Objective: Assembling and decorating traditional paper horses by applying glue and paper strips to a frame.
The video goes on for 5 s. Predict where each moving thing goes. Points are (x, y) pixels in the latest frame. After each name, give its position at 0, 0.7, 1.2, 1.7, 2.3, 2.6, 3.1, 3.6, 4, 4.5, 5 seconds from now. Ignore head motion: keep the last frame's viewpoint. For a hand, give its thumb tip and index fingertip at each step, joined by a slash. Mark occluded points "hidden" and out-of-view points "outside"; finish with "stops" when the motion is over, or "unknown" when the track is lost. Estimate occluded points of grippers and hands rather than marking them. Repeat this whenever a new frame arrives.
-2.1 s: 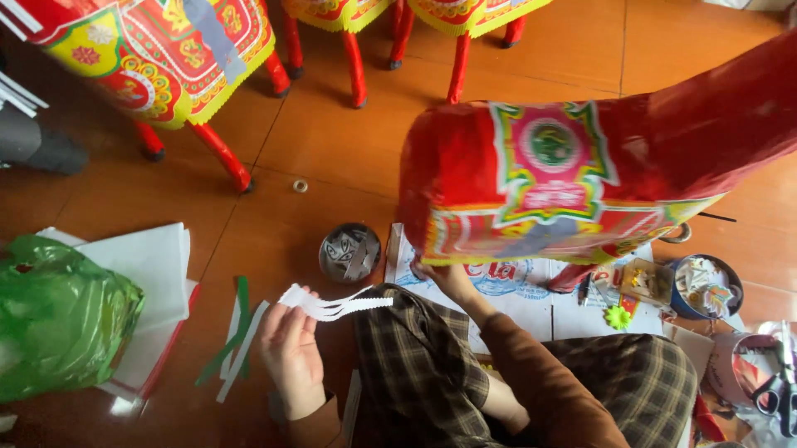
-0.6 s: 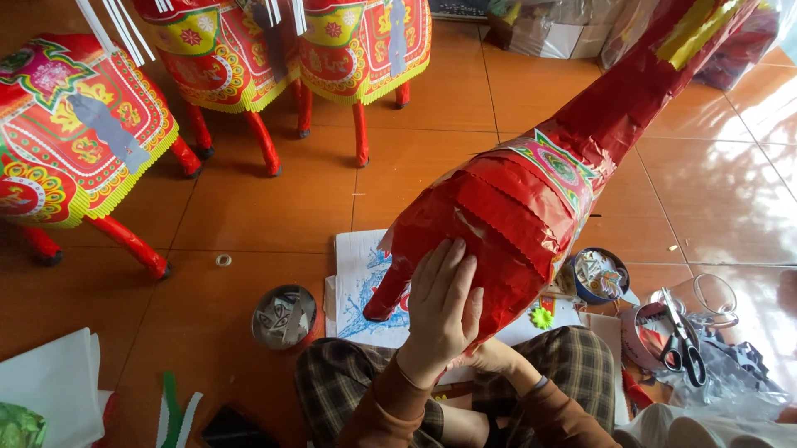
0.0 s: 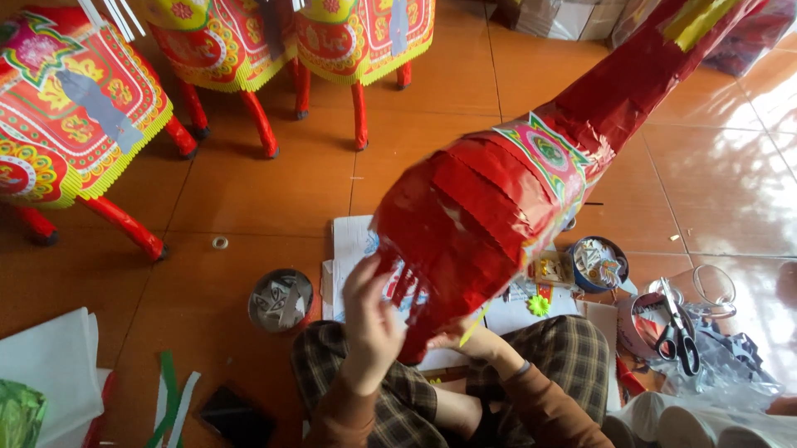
red paper horse with yellow mane: (511, 199) (459, 207) (440, 189) (410, 167) (431, 188) (428, 187) (438, 182) stops
left hand: (386, 295)/(392, 271) (369, 313)/(351, 289) (370, 274)/(356, 253) (373, 286)/(368, 278) (394, 307)/(388, 296) (397, 312)/(390, 301) (356, 310)/(356, 297) (249, 369)/(244, 362) (243, 367)/(242, 365) (242, 368)/(240, 366) (233, 373)/(230, 371)
right hand: (422, 350)/(418, 338) (483, 296)/(498, 265) (478, 263)/(486, 259) (449, 276)/(455, 264) (484, 270)/(482, 265) (483, 268)/(482, 259) (506, 302)/(499, 295) (485, 312)/(489, 316) (482, 310)/(489, 317) stops

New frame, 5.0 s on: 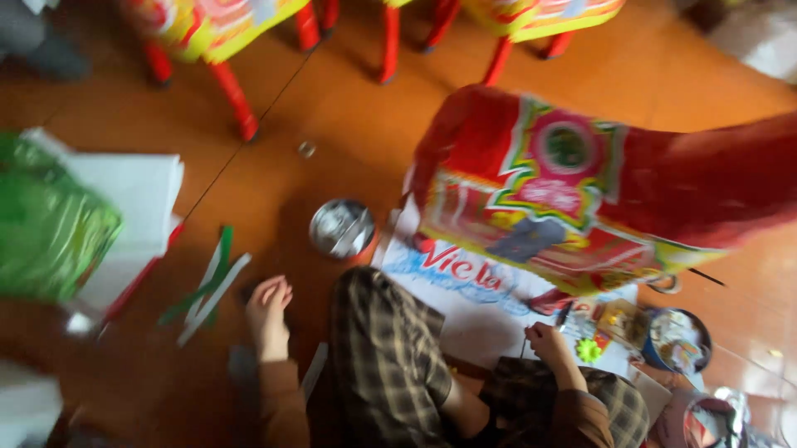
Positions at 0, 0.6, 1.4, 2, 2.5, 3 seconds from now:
long white paper tassel strip: (314, 371) (314, 371) hidden hidden hidden (307, 398)
left hand: (283, 281)/(281, 278) (239, 303)/(234, 302) (314, 345)/(315, 340) (308, 336)/(313, 348) (317, 335)/(323, 329) (313, 336)/(308, 344)
right hand: (526, 330)/(528, 339) (509, 334)/(510, 341) (505, 332)/(505, 342) (508, 334)/(508, 345) (513, 334)/(511, 340) (516, 334)/(512, 336)

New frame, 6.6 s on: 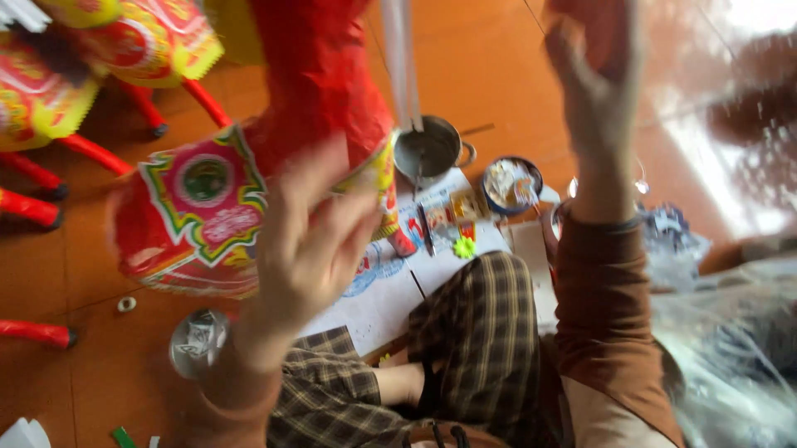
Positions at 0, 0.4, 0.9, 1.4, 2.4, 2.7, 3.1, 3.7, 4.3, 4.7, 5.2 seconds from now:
small colorful paper cutout: hidden hidden hidden hidden hidden (561, 202) (396, 303) (366, 314) (368, 306) (368, 307) (346, 304)
dark glue stick with white swab tip: hidden (422, 175) (422, 175) (422, 175) (422, 175) (422, 175) (422, 175) (422, 175) (420, 193) (423, 199) (458, 257)
left hand: (372, 196)/(370, 177) (373, 325)/(376, 315) (372, 329)/(357, 308) (361, 318)/(358, 310) (361, 315)/(362, 310) (363, 313)/(365, 308) (383, 303)/(402, 307) (375, 314)/(371, 307) (370, 312)/(367, 307) (364, 310)/(363, 301) (348, 301)/(343, 290)

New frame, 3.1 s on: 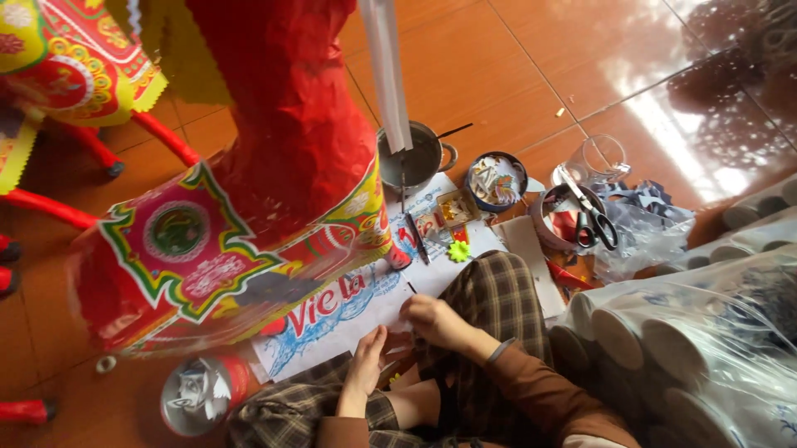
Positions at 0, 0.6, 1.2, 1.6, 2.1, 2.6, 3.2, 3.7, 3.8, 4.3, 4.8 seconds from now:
small colorful paper cutout: (398, 326) (367, 337) (367, 328) (368, 330) (345, 332) (344, 320) (347, 322) stops
dark glue stick with white swab tip: (402, 187) (402, 187) (405, 204) (409, 209) (455, 268) (377, 333) (378, 340) (385, 317) (381, 327) (387, 343) (440, 302)
left hand: (384, 327)/(403, 327) (376, 337)/(371, 329) (371, 334)/(366, 329) (364, 334)/(362, 324) (346, 329)/(339, 317) (347, 339)/(333, 315) (353, 346)/(334, 315) (353, 345)/(336, 314) (355, 345)/(337, 312) (355, 344)/(335, 315) (356, 342)/(342, 317)
right hand: (415, 316)/(401, 320) (420, 189)/(399, 197) (408, 227)/(408, 207) (417, 216)/(409, 221) (464, 281)/(454, 284) (427, 345)/(409, 338) (428, 350)/(408, 341) (430, 336)/(414, 324) (429, 338)/(411, 329) (435, 344)/(417, 336) (476, 316)/(464, 302)

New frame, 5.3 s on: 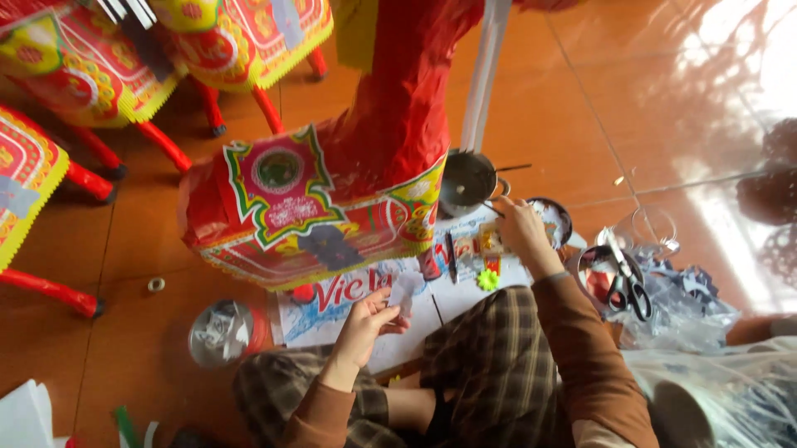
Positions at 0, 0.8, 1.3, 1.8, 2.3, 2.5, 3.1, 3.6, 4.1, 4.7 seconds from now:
red paper horse with yellow mane: (318, 199) (318, 199) (318, 199) (318, 199) (318, 199) (321, 197) (249, 219) (310, 213) (321, 151) (312, 151)
long white paper tassel strip: (484, 72) (484, 72) (484, 72) (484, 72) (484, 72) (484, 72) (267, 89) (468, 188) (428, 58) (310, 139)
small colorful paper cutout: (403, 294) (513, 156) outside outside outside outside outside outside hidden hidden
left hand: (398, 310)/(398, 292) (414, 160)/(415, 111) outside outside unknown
right hand: (497, 221)/(492, 208) (540, 104)/(553, 103) outside outside (584, 34)/outside (460, 217)/(455, 201) (356, 311)/(360, 291) (401, 227)/(391, 221) (405, 242)/(409, 229) (397, 250)/(406, 243)

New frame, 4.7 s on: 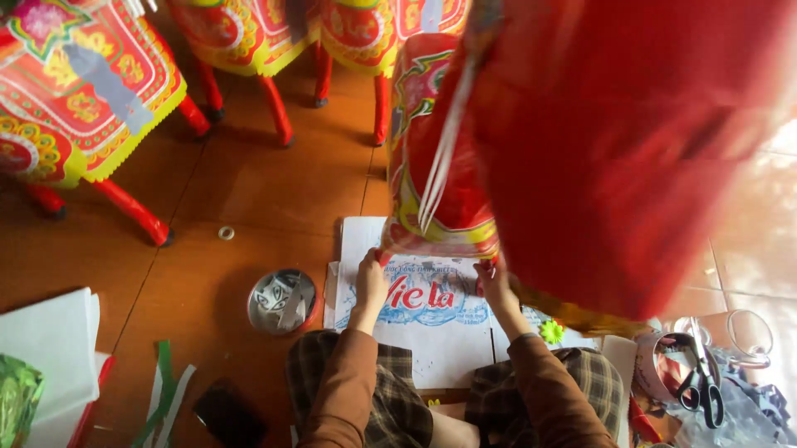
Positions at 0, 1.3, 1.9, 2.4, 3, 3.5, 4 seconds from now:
red paper horse with yellow mane: (448, 156) (444, 143) (444, 143) (480, 129) (475, 125) (479, 118) (506, 123)
dark glue stick with white swab tip: hidden (587, 241) (535, 248) (705, 187) (668, 214) (678, 160) hidden
left hand: (385, 269)/(381, 256) (407, 323)/(407, 311) (420, 310)/(422, 298) (588, 310)/(484, 151) (595, 272)/(485, 129) (598, 274)/(497, 131) (608, 303)/(520, 143)
right hand: (477, 271)/(488, 266) (578, 254)/(571, 242) (518, 266)/(518, 269) (674, 236)/(663, 224) (634, 225)/(625, 221) (621, 188)/(623, 194) outside

